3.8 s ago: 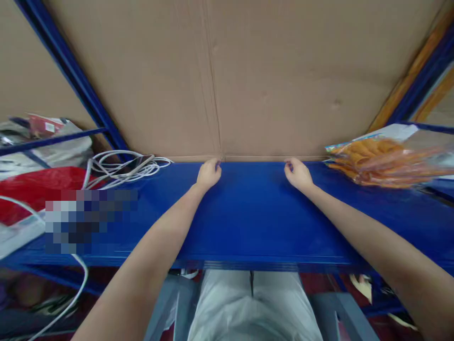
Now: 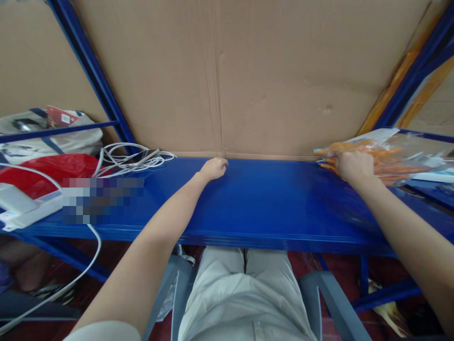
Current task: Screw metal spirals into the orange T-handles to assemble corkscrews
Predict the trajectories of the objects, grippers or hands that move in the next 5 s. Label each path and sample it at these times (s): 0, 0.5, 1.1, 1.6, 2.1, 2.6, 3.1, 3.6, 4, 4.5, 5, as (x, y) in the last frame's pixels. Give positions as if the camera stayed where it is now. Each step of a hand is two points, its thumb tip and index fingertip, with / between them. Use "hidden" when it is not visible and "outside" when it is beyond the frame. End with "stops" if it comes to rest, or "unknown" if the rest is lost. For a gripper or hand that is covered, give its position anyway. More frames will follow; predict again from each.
clear plastic bag with colorful header: (360, 154) (275, 159) (256, 167) (257, 165) (256, 162) (254, 162) (261, 147) (262, 146) (265, 145) (267, 148) (270, 150)
bunch of orange T-handles: hidden (268, 162) (252, 168) (251, 167) (252, 162) (254, 162) (259, 152) (258, 152) (260, 150) (261, 155) (265, 156)
left hand: (222, 166)/(228, 167) (224, 167)/(229, 167) (225, 171)/(231, 164) (234, 165)/(238, 168) (240, 162)/(244, 165) (239, 167)/(241, 161) (245, 138)/(246, 142) (246, 137)/(248, 142) (247, 136)/(252, 137) (252, 141)/(253, 146) (257, 148)/(257, 150)
right hand: (335, 156)/(332, 158) (291, 152)/(284, 151) (280, 159)/(282, 149) (250, 183)/(243, 170) (261, 167)/(253, 165) (269, 159)/(261, 159) (274, 136)/(277, 140) (273, 134)/(273, 137) (277, 129)/(275, 131) (277, 141)/(276, 143) (278, 143)/(277, 143)

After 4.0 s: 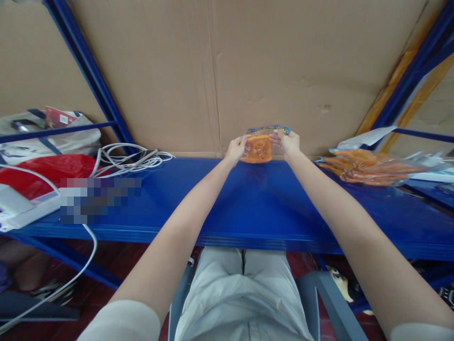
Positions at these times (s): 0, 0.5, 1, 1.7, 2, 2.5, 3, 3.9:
clear plastic bag with colorful header: (262, 145) (264, 148) (267, 150) (272, 147) (269, 144) (272, 142) (272, 143) (269, 131)
bunch of orange T-handles: (258, 150) (259, 155) (262, 156) (267, 151) (264, 153) (262, 156) (264, 158) (264, 164)
left hand: (245, 136)/(250, 137) (250, 141)/(251, 146) (255, 148)/(255, 150) (260, 147)/(263, 146) (252, 138)/(254, 143) (253, 140)/(250, 143) (257, 146)/(259, 151) (252, 128)/(248, 134)
right hand: (275, 129)/(273, 131) (275, 141)/(273, 143) (276, 143)/(275, 143) (278, 140)/(278, 137) (278, 142)/(280, 141) (284, 134)/(289, 136) (287, 131)/(292, 132) (287, 114)/(296, 116)

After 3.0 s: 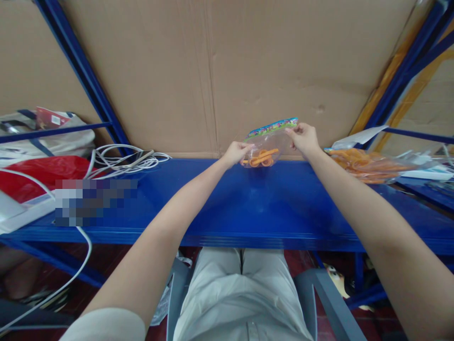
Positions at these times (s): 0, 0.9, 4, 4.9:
clear plastic bag with colorful header: (268, 143) (265, 131) hidden hidden
left hand: (253, 146)/(255, 152) (248, 128)/(245, 134) unknown
right hand: (283, 131)/(288, 132) (283, 115)/(291, 116) (251, 180)/(247, 177) (251, 182)/(247, 178)

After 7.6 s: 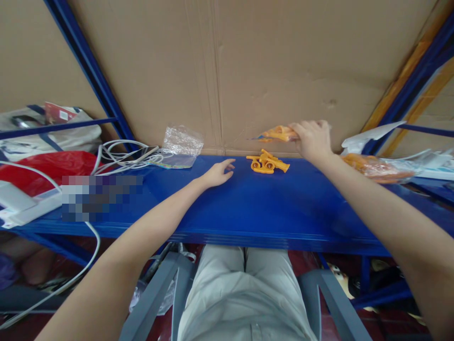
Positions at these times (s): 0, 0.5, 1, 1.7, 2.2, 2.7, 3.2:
clear plastic bag with colorful header: (284, 134) (245, 157) (254, 157) (254, 149) (254, 144) (254, 141) (255, 132)
bunch of orange T-handles: (279, 134) (244, 157) (254, 158) (252, 152) (252, 149) (251, 150) (246, 154)
left hand: (232, 172)/(236, 160) (232, 166)/(231, 156) (237, 163)/(238, 157) (247, 148)/(242, 147) (235, 141)/(236, 147) (238, 140)/(241, 142) (238, 126)/(241, 129)
right hand: (295, 136)/(287, 129) (259, 157)/(251, 148) (261, 163)/(257, 154) (269, 142)/(272, 147) (261, 133)/(264, 140) (263, 132)/(268, 136) (271, 113)/(271, 120)

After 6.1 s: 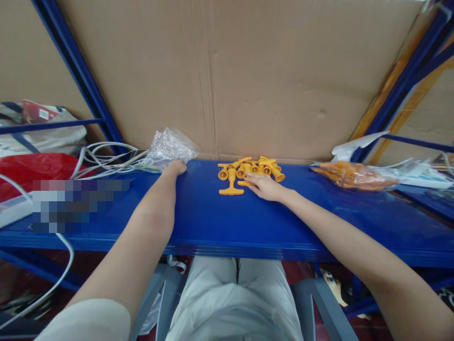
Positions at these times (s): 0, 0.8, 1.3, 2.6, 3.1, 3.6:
clear plastic bag of orange T-handles: (355, 174) (355, 174) (355, 174) (358, 179) (346, 169) (330, 156)
right hand: (247, 185)/(239, 181) (246, 185)/(240, 177) (247, 185)/(240, 179) (357, 171)/(356, 179) unknown

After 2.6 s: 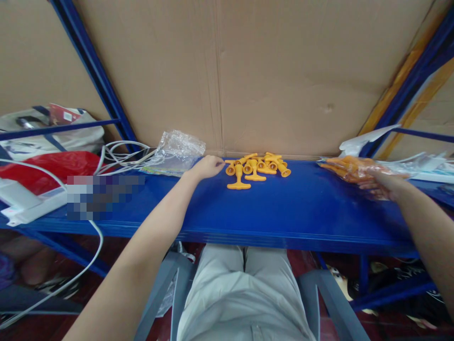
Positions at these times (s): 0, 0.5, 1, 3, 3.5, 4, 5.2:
clear plastic bag of orange T-handles: (364, 172) (350, 162) (335, 150) (250, 158) (256, 161) (256, 162) (259, 156)
left hand: (222, 166)/(224, 169) (222, 168)/(225, 173) (225, 165)/(227, 170) (228, 162)/(237, 152) (234, 171)/(244, 161) (226, 165)/(232, 165) (240, 166)/(242, 158)

